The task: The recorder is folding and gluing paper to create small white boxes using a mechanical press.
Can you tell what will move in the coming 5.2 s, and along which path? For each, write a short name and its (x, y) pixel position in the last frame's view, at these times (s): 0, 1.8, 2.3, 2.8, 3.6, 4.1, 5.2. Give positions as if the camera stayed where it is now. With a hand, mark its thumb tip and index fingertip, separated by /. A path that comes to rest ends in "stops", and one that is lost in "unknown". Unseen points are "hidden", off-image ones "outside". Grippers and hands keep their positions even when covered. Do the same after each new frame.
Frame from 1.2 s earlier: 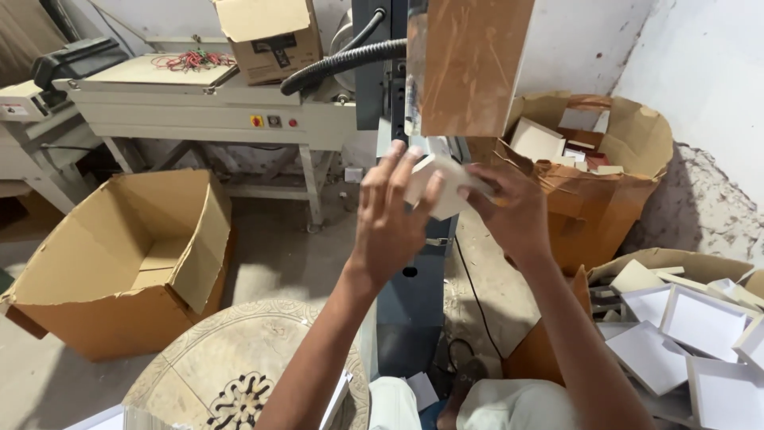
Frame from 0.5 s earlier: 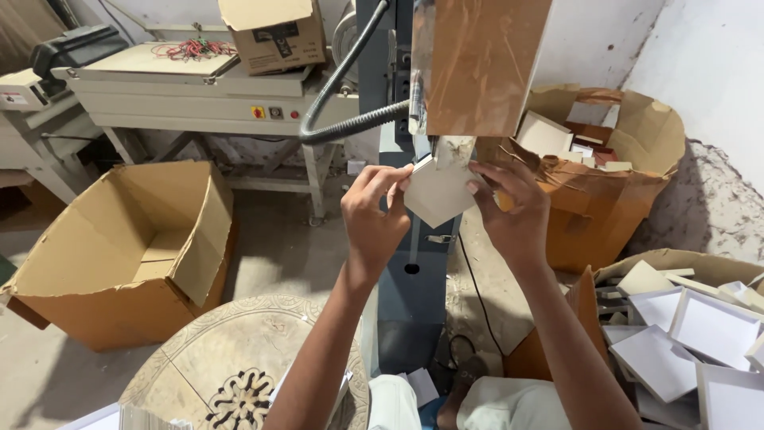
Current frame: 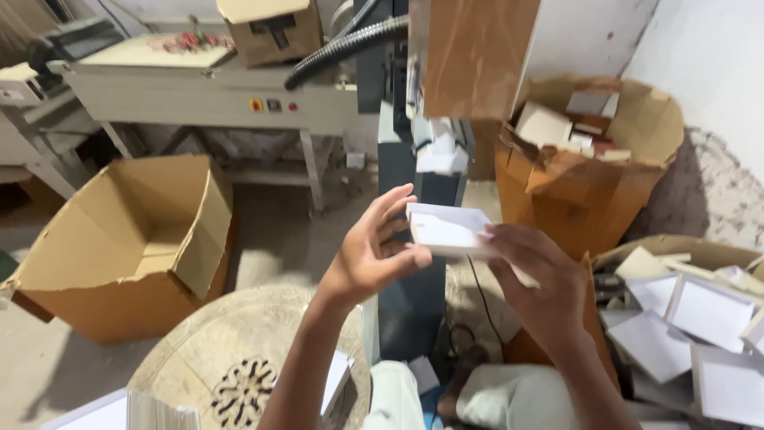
small white paper box: (450, 231) (584, 394) hidden hidden hidden hidden hidden
small white paper box: (335, 376) (335, 376) (313, 370) (430, 242) (438, 164) (451, 179) (452, 161)
left hand: (422, 253)/(404, 188) (391, 380)/(377, 336) (327, 405)/(324, 394) (394, 256)/(394, 244) (402, 176)/(415, 153) (435, 194)/(431, 175) (417, 190)/(442, 170)
right hand: (484, 258)/(488, 235) (603, 405)/(594, 392) (579, 415)/(588, 390) (455, 282)/(455, 246) (462, 188)/(466, 165) (466, 196)/(473, 169) (462, 205)/(461, 182)

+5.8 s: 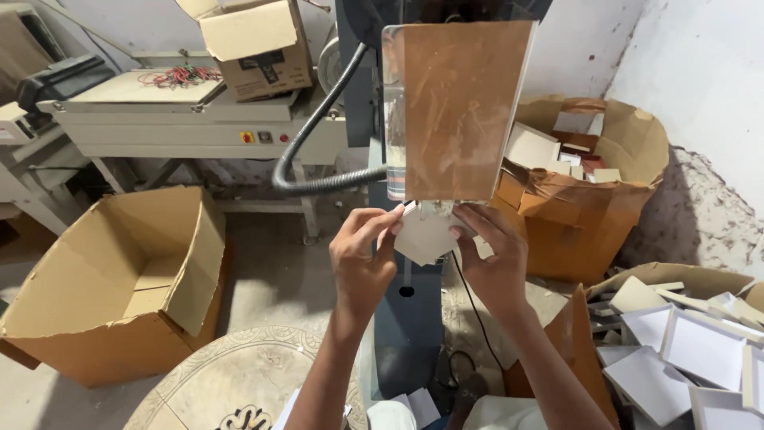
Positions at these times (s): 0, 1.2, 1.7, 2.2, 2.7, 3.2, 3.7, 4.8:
small white paper box: (427, 233) (449, 295) (475, 375) (523, 426) (708, 394) (743, 383) hidden hidden
small white paper box: (288, 412) (288, 412) (288, 412) (288, 412) (288, 412) (288, 412) (288, 412) (315, 393)
left hand: (393, 225)/(400, 204) (420, 336)/(398, 246) outside/(402, 313) outside/(416, 367) outside/(381, 413) outside/(378, 426) outside/(384, 428) outside/(330, 429)
right hand: (455, 230)/(457, 206) (483, 321)/(477, 305) outside/(516, 335) outside/(578, 390) outside/(701, 382) outside/(746, 405) outside (507, 418)/(504, 391)

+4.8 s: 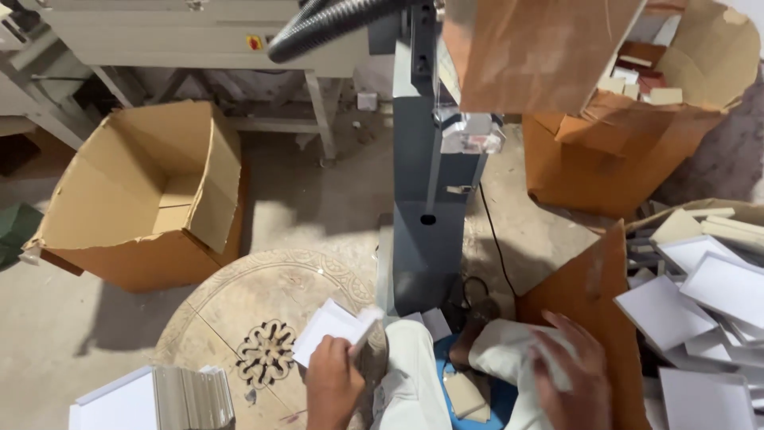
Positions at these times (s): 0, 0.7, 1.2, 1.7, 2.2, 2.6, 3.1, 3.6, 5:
small white paper box: (334, 332) (462, 151) (473, 145) (468, 153) (497, 153) (467, 155) (479, 153) (471, 156) (486, 367)
left hand: (352, 352)/(349, 350) (420, 141)/(431, 115) (452, 154)/(466, 136) (425, 144)/(432, 123) (455, 161)/(482, 142) (421, 151)/(433, 127) (434, 153)/(447, 138) (424, 150)/(430, 129) (454, 375)/(455, 319)
right hand: (530, 353)/(531, 328) (492, 154)/(500, 122) (496, 167)/(504, 136) (502, 159)/(507, 129) (505, 166)/(520, 129) (504, 160)/(509, 127) (514, 161)/(527, 123) (508, 161)/(513, 130) (526, 358)/(514, 352)

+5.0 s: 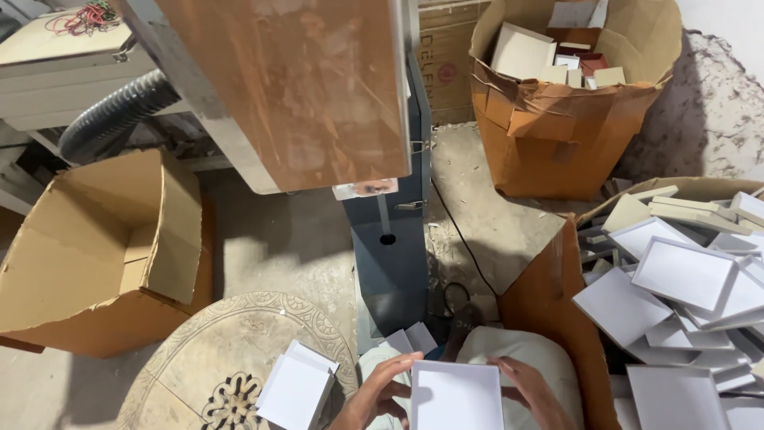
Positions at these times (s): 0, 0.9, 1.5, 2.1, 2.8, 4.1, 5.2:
small white paper box: (296, 386) (296, 386) (296, 386) (293, 378) (292, 383) (359, 199) (363, 202)
left hand: (406, 427)/(408, 357) (391, 420)/(395, 358) (394, 410)/(397, 360) (317, 401)/(302, 380) (310, 408)/(305, 405) (311, 191)/(304, 175) (315, 195)/(313, 177)
right hand: (504, 371)/(494, 365) (504, 406)/(487, 369) (516, 419)/(488, 378) (620, 406)/(611, 379) (550, 374)/(567, 342) (395, 191)/(397, 164) (404, 188)/(394, 168)

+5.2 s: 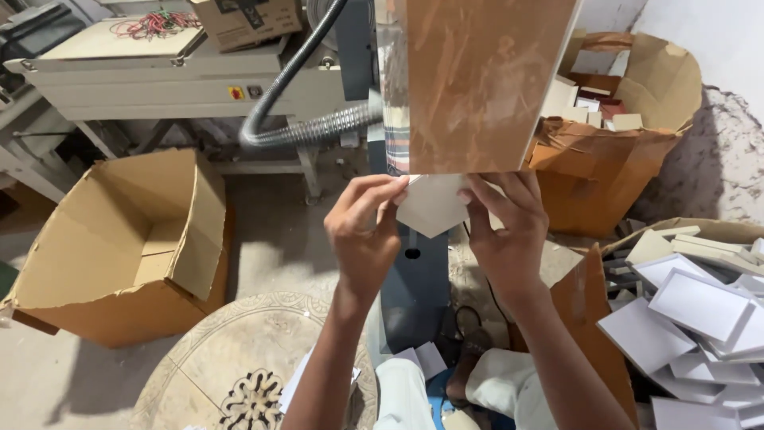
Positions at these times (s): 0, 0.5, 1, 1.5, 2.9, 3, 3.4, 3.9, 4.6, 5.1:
small white paper box: (432, 204) (445, 195) (432, 203) (432, 203) (604, 343) (744, 340) (693, 317) stops
small white paper box: (298, 382) (298, 382) (298, 382) (298, 382) (298, 382) (315, 381) (313, 388) (424, 330) (426, 201) (448, 198)
left hand: (397, 192)/(403, 176) (411, 208)/(425, 197) (392, 195)/(398, 175) (387, 197)/(391, 178) (406, 383)/(380, 322) (363, 377)/(342, 353) (334, 418)/(329, 412) (381, 327)/(378, 322) (383, 193)/(397, 169) (391, 206)/(406, 185)
right hand: (470, 195)/(466, 176) (459, 205)/(475, 166) (459, 197)/(468, 172) (458, 200)/(465, 172) outside/(604, 329) outside/(646, 352) (641, 414)/(647, 375) (461, 338)/(454, 295) (460, 198)/(464, 173) (468, 200)/(476, 167)

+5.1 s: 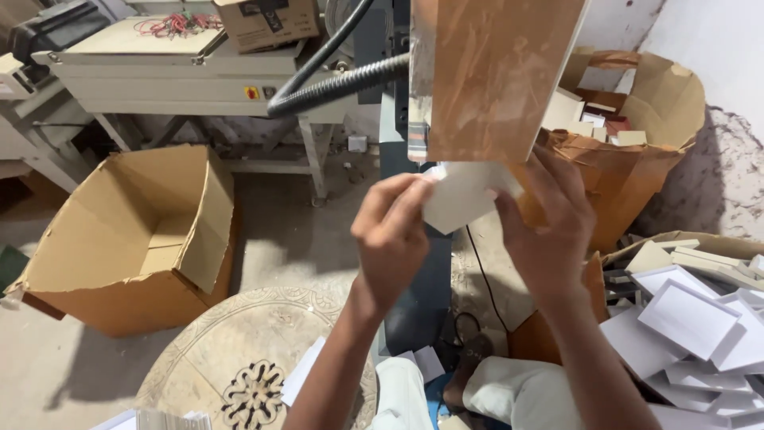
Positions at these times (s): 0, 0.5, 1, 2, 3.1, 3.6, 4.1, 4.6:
small white paper box: (466, 195) (445, 201) (443, 204) (450, 203) (521, 350) (563, 340) hidden hidden
small white paper box: (302, 373) (302, 373) (302, 373) (302, 373) (302, 373) (302, 373) (319, 377) (411, 312)
left hand: (412, 200)/(428, 180) (403, 192)/(410, 179) (402, 195)/(410, 175) (408, 190)/(418, 174) outside/(421, 276) (425, 380)/(396, 306) (335, 403)/(331, 403) (381, 304)/(375, 303)
right hand: (484, 199)/(493, 167) (473, 202)/(477, 174) (478, 199)/(482, 171) (482, 198)/(486, 174) outside/(585, 280) (581, 418)/(600, 343) unknown

